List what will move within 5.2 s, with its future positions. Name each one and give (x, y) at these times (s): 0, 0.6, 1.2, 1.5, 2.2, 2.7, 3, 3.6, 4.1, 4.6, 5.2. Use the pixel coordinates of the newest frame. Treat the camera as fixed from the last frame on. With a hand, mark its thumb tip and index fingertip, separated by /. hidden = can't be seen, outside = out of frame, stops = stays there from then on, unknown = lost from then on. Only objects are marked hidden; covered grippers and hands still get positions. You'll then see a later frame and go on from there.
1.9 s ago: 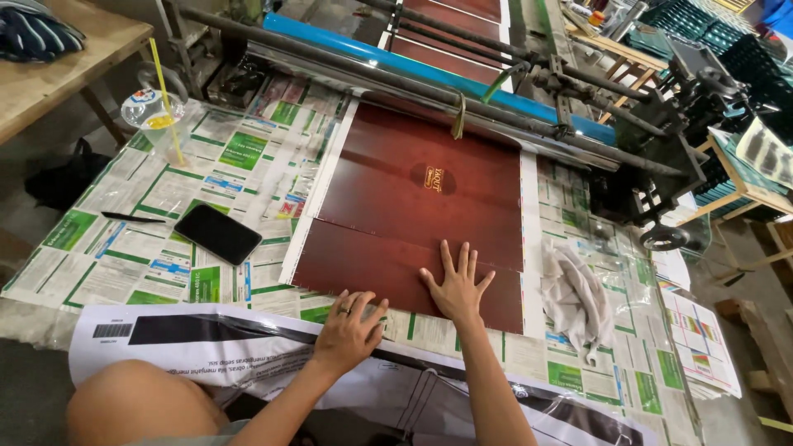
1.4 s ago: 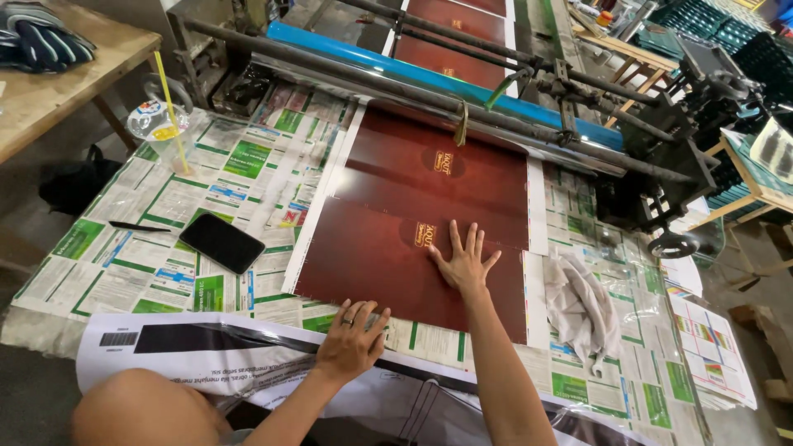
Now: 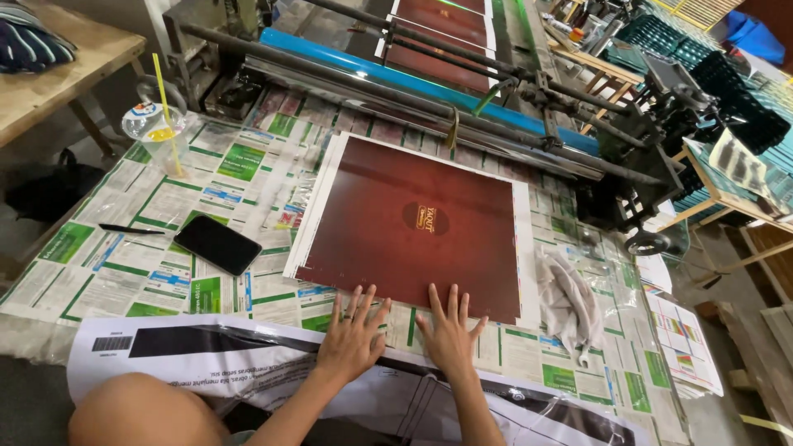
dark red printed sheet: (419, 223) (444, 172) (480, 44) (480, 44) (480, 44) (480, 44) (480, 44) (480, 44) hidden hidden hidden
dark red printed sheet: hidden (397, 267) (403, 236) (413, 230) (427, 225) (439, 193) (447, 183) (450, 178) (485, 29) stops
dark red printed sheet: hidden hidden hidden hidden hidden (412, 270) (412, 270) (412, 270) (422, 245) (446, 222) (435, 220)
left hand: (382, 334)/(388, 296) (381, 332)/(386, 294) (369, 334)/(376, 298) (373, 333)/(379, 300) (382, 334)/(382, 295) (380, 333)/(381, 295) (379, 332)/(380, 294) (379, 334)/(381, 296) (377, 335)/(378, 300) (365, 324)/(377, 287) (363, 323)/(361, 289)
right hand: (416, 315)/(432, 286) (417, 262)/(436, 235) (387, 315)/(407, 269) (416, 302)/(414, 280) (412, 324)/(429, 293) (416, 283)/(433, 256) (417, 272)/(434, 245) (418, 255)/(438, 228) (410, 311)/(429, 270) (447, 260)/(450, 247) (421, 314)/(437, 285)

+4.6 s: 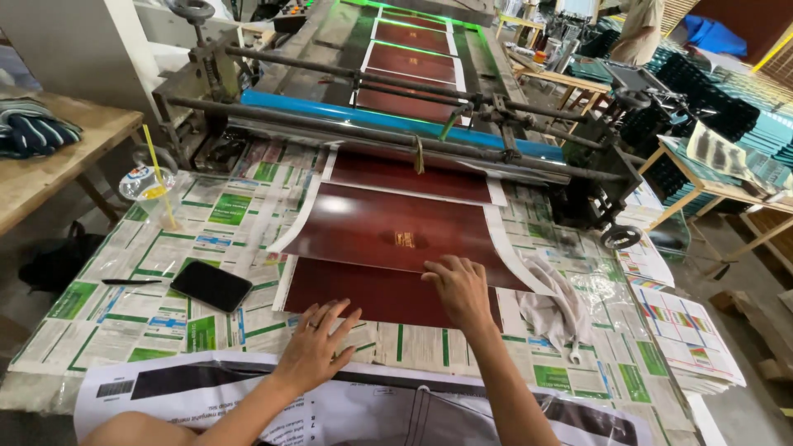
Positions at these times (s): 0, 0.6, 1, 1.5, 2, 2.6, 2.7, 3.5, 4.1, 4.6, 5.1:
dark red printed sheet: (403, 235) (401, 237) (399, 217) (404, 199) (405, 183) (407, 178) (407, 178) (407, 178) (407, 178) hidden hidden
dark red printed sheet: hidden hidden (376, 250) (376, 250) (376, 250) (414, 252) (415, 254) (391, 225) (403, 199) (401, 198) (410, 193)
left hand: (352, 345)/(358, 309) (354, 347)/(349, 314) (349, 340)/(348, 315) (349, 340)/(349, 315) (350, 344)/(349, 318) (350, 352)/(348, 325) (360, 369)/(360, 329) (369, 395)/(362, 320) (371, 372)/(363, 317) (371, 370)/(362, 318) (363, 372)/(356, 319)
right hand: (424, 275)/(428, 263) (412, 332)/(425, 302) (413, 305)/(425, 277) (415, 281)/(427, 254) (417, 266)/(429, 240) (404, 322)/(404, 300) (414, 294)/(412, 284) (403, 312)/(416, 283) (406, 285)/(421, 257) (401, 288)/(420, 258) (392, 271)/(411, 243)

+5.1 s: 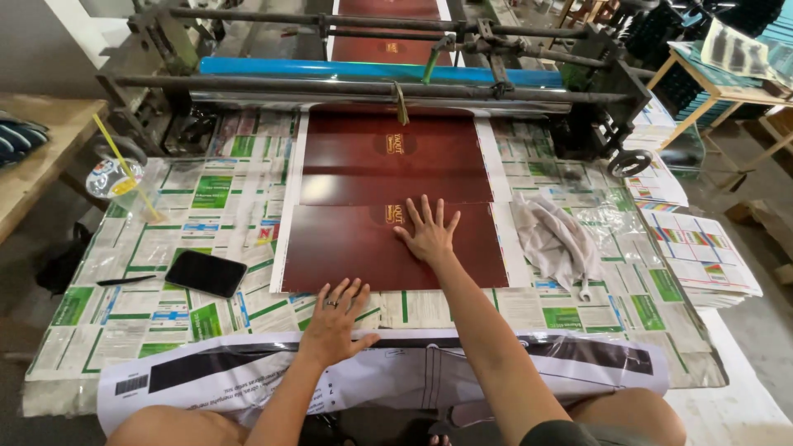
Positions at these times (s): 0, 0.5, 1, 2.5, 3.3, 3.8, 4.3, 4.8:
dark red printed sheet: (394, 146) (398, 125) (398, 125) (398, 125) hidden hidden hidden hidden
dark red printed sheet: (387, 242) (404, 220) (389, 207) (391, 152) (394, 138) (394, 138) hidden hidden
dark red printed sheet: hidden hidden hidden (387, 252) (398, 221) (391, 198) (394, 175) (394, 161)
left hand: (376, 334)/(362, 285) (384, 339)/(376, 289) (391, 340)/(379, 294) (388, 335)/(377, 285) (393, 342)/(378, 291) stops
right hand: (393, 230)/(410, 199) (410, 282)/(403, 256) (422, 269)/(412, 255) (413, 238)/(424, 206) (411, 295)/(402, 256) (409, 278)/(409, 252) (413, 263)/(421, 231) (409, 248)/(420, 215)

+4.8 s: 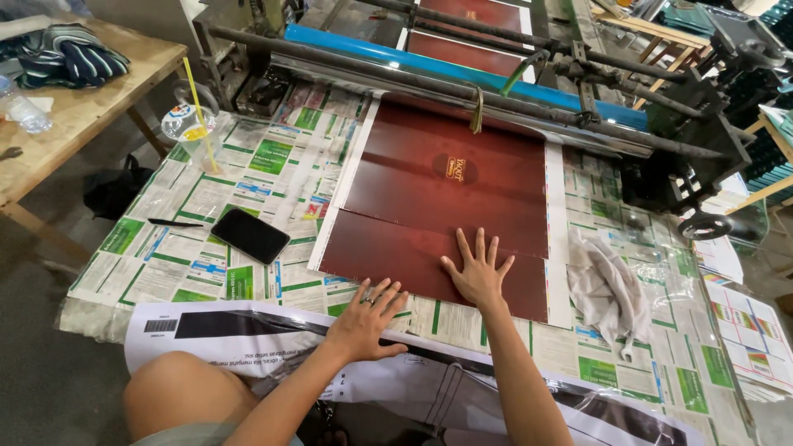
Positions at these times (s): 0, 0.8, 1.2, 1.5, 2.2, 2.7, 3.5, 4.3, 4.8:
dark red printed sheet: (451, 171) (457, 145) (459, 134) (459, 134) (459, 134) hidden hidden hidden hidden
dark red printed sheet: (421, 263) (421, 263) (441, 242) (415, 240) (443, 218) (452, 199) (456, 161) (458, 132) (458, 132)
dark red printed sheet: hidden hidden hidden hidden hidden (443, 271) (443, 271) (442, 234) (450, 240)
left hand: (406, 350)/(403, 292) (404, 352)/(401, 294) (409, 351)/(409, 297) (410, 352)/(405, 294) (408, 351)/(404, 294) (409, 347)/(402, 292) (407, 348)/(414, 302) (409, 361)/(423, 313) (354, 239)/(365, 185)
right hand: (442, 261)/(460, 230) (438, 251)/(458, 219) (444, 300)/(444, 264) (452, 285)/(450, 265) (440, 299)/(444, 277) (441, 293)/(459, 261) (447, 248)/(467, 219) (455, 313)/(447, 277) (525, 355)/(513, 341)

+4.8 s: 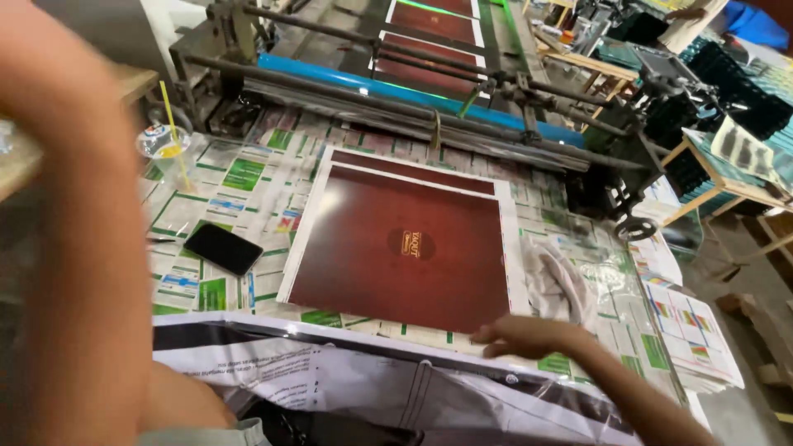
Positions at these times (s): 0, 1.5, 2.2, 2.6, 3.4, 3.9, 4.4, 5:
dark red printed sheet: (406, 245) (400, 254) (406, 244) (404, 235) (414, 178) (414, 167) stops
dark red printed sheet: hidden hidden (388, 313) (388, 313) (388, 313) (400, 249) (419, 229) (409, 212)
left hand: (320, 247)/(328, 199) (361, 335)/(356, 305) (369, 346)/(368, 312) (371, 343)/(367, 315) (368, 340)/(369, 314) (367, 337)/(364, 304) (371, 329)/(367, 296) (385, 329)/(376, 292)
right hand: (484, 353)/(474, 343) (411, 338)/(409, 297) (445, 296)/(430, 279) (402, 329)/(415, 296) (410, 249)/(425, 223) (404, 337)/(411, 291) (441, 272)/(433, 255) (408, 305)/(420, 276)

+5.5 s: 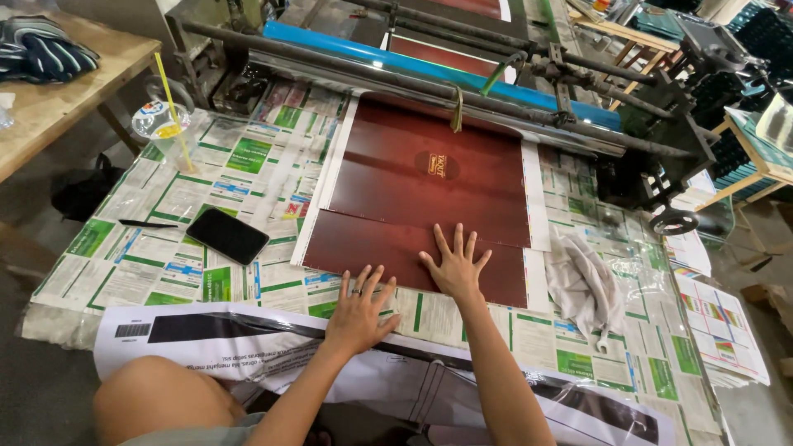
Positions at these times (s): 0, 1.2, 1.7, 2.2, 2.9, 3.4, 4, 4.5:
dark red printed sheet: (434, 167) (444, 132) (444, 132) hidden hidden hidden hidden hidden
dark red printed sheet: (403, 254) (421, 216) (425, 209) (429, 180) (429, 170) (433, 149) (438, 134) (438, 134)
dark red printed sheet: hidden (402, 265) (402, 265) (402, 265) (402, 265) (402, 265) (420, 216) (422, 209)
right hand: (421, 256)/(438, 227) (436, 271)/(431, 261) (425, 298)/(437, 268) (431, 267)/(442, 242) (429, 257)/(443, 231) (430, 234)/(447, 208) (430, 281)/(430, 253) (426, 289)/(432, 264)

